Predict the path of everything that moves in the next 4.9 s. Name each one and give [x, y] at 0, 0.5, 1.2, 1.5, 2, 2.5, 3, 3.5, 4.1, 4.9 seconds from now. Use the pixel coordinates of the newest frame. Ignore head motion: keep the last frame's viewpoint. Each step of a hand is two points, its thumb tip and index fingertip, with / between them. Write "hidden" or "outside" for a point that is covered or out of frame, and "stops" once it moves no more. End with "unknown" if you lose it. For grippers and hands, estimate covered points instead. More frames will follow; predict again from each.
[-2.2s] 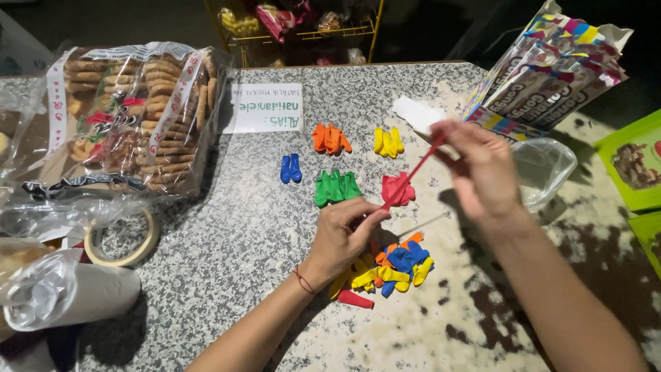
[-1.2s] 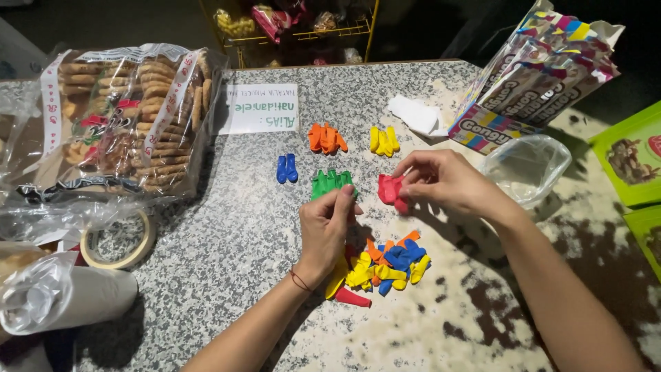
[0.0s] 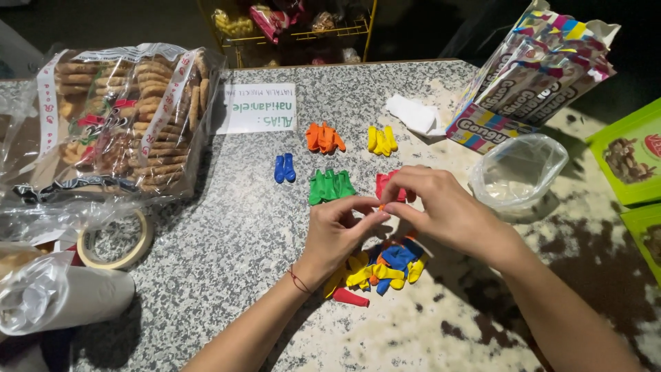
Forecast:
orange balloon: [383, 208] [360, 185] [363, 186] [359, 189] [371, 184] [408, 170] [368, 197] [324, 137] stops
left hand: [390, 216]/[384, 202] [362, 195]/[366, 192] [353, 190]/[354, 190] [363, 193]/[363, 192] [369, 205]/[365, 192] [381, 214]/[380, 215] [370, 201]/[371, 204] [360, 193]/[365, 207] [339, 183]/[353, 200] [322, 176]/[347, 196]
right hand: [382, 211]/[387, 208] [365, 207]/[361, 207] [376, 186]/[371, 193] [364, 189]/[356, 192] [354, 191]/[357, 188] [449, 124]/[444, 120] [359, 185]/[358, 189] [317, 132]/[317, 123] [336, 129]/[334, 113] [347, 255]/[352, 246]

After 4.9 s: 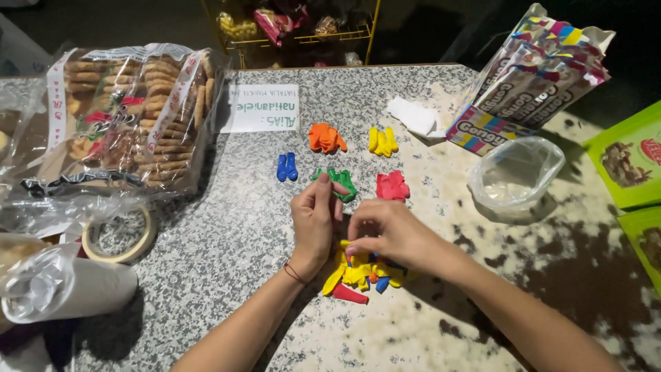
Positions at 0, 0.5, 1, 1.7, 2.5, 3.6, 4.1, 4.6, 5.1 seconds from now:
yellow balloon: [352, 252] [362, 199] [361, 194] [359, 187] [365, 190] [366, 184] [391, 184] [374, 190] [411, 125]
left hand: [325, 174]/[349, 195] [376, 201]/[369, 201] [380, 201]/[371, 216] [384, 208]/[369, 211] [365, 195]/[360, 224] [380, 213]/[373, 206] [380, 215]/[373, 229] [375, 211]/[374, 221] [369, 197]/[370, 215]
right hand: [348, 252]/[353, 244] [365, 210]/[359, 192] [370, 212]/[359, 197] [366, 193]/[361, 182] [369, 178]/[367, 177] [365, 195]/[368, 180] [413, 155]/[422, 141] [371, 197]/[379, 181] [403, 121]/[418, 97]

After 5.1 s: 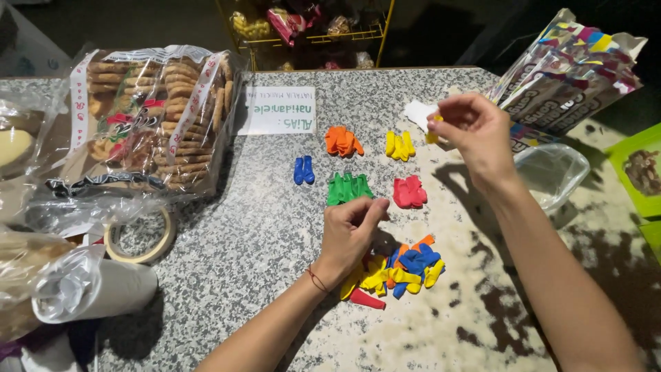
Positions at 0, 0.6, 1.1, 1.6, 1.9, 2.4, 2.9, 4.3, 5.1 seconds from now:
yellow balloon: [433, 131] [403, 147] [405, 147] [405, 147] [405, 147] [405, 147] hidden hidden hidden
orange balloon: [403, 251] [403, 251] [403, 251] [403, 246] [408, 228] [384, 192] [382, 193] [383, 192] [394, 193]
left hand: [388, 203]/[389, 220] [385, 200]/[387, 223] [370, 193]/[378, 218] [381, 199]/[388, 221] [419, 239]/[414, 223] [384, 202]/[385, 201] [384, 203]/[380, 199] [388, 203]/[385, 204] [396, 217]/[395, 219]
right hand: [425, 126]/[440, 102] [399, 142]/[401, 116] [406, 244]/[403, 241] [414, 251]/[416, 249] [413, 228]/[409, 227] [389, 228]/[382, 209] [370, 232]/[371, 213] [388, 193]/[385, 188] [387, 201]/[386, 201]

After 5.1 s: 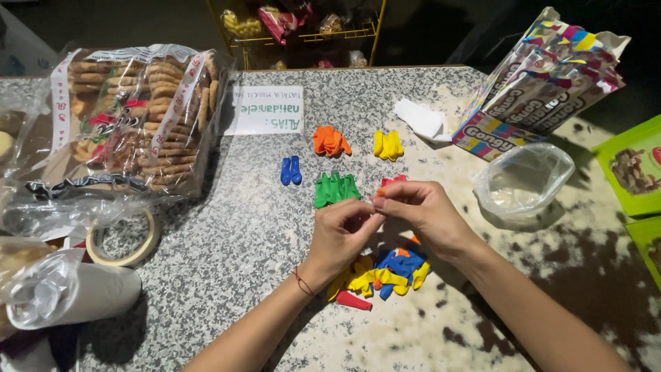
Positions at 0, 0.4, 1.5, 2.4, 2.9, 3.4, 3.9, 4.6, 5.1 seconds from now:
orange balloon: [380, 192] [383, 197] [339, 143] [333, 142] [333, 142] [333, 142] hidden hidden hidden
blue balloon: [404, 263] [404, 263] [404, 263] [404, 263] [397, 265] [377, 207] [362, 192] [362, 197] [363, 197]
left hand: [383, 216]/[381, 218] [384, 213]/[384, 225] [376, 201]/[379, 214] [334, 179]/[359, 202] [339, 183]/[361, 206] [386, 219]/[388, 222] [370, 197]/[372, 211] [377, 201]/[368, 216] [375, 203]/[369, 215]
right hand: [373, 200]/[373, 200] [381, 191]/[376, 192] [337, 142]/[342, 130] [386, 246]/[384, 238] [388, 275]/[399, 267] [378, 211]/[376, 207] [370, 207]/[367, 191] [373, 198]/[370, 191] [374, 193]/[365, 195]

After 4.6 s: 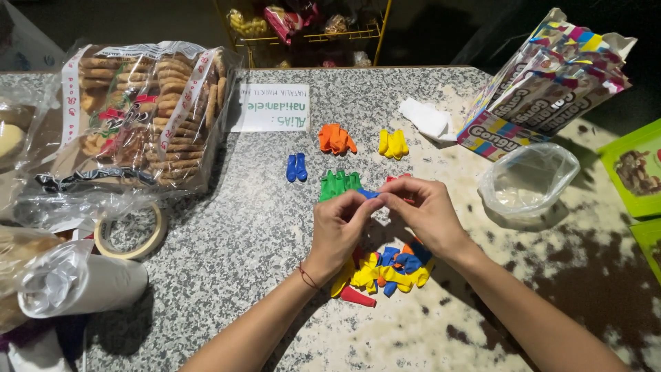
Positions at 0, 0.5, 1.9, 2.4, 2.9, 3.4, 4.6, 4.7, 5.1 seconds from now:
blue balloon: [368, 194] [369, 194] [423, 180] [400, 171] [295, 167] [296, 162] stops
orange balloon: [409, 248] [409, 248] [409, 248] [409, 248] [409, 248] [409, 248] [395, 219] [394, 218] [385, 208]
left hand: [383, 199]/[374, 213] [381, 201]/[375, 213] [396, 221]/[395, 230] [393, 215]/[390, 226] [393, 220]/[382, 243] [373, 197]/[369, 233] [402, 230]/[401, 205] [395, 223]/[399, 207] [393, 217]/[396, 215]
right hand: [379, 195]/[376, 189] [380, 190]/[371, 192] [464, 138]/[453, 137] [390, 166]/[396, 142] [288, 168]/[278, 144] [323, 155]/[318, 137] [401, 227]/[394, 222] [402, 224]/[392, 219] [395, 215]/[393, 220]

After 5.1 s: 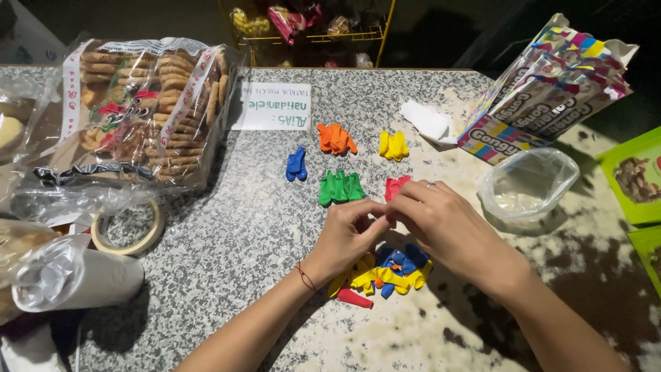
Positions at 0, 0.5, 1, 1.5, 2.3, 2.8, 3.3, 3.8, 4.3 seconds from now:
orange balloon: [386, 209] [375, 197] [375, 188] [377, 191] [389, 195] [400, 190] [409, 186] [372, 145] [333, 136]
left hand: [393, 218]/[397, 216] [373, 200]/[381, 192] [382, 199]/[374, 202] [364, 196]/[366, 215] [390, 215]/[386, 210] [389, 213]/[391, 224] [390, 210]/[390, 226] [387, 208]/[383, 225] [386, 206]/[382, 233]
right hand: [396, 215]/[393, 220] [379, 207]/[375, 200] [373, 201]/[367, 197] [387, 179]/[384, 182] [374, 202]/[379, 194] [420, 164]/[418, 161] [437, 155]/[443, 160] [360, 141]/[367, 127] [323, 134]/[322, 124]

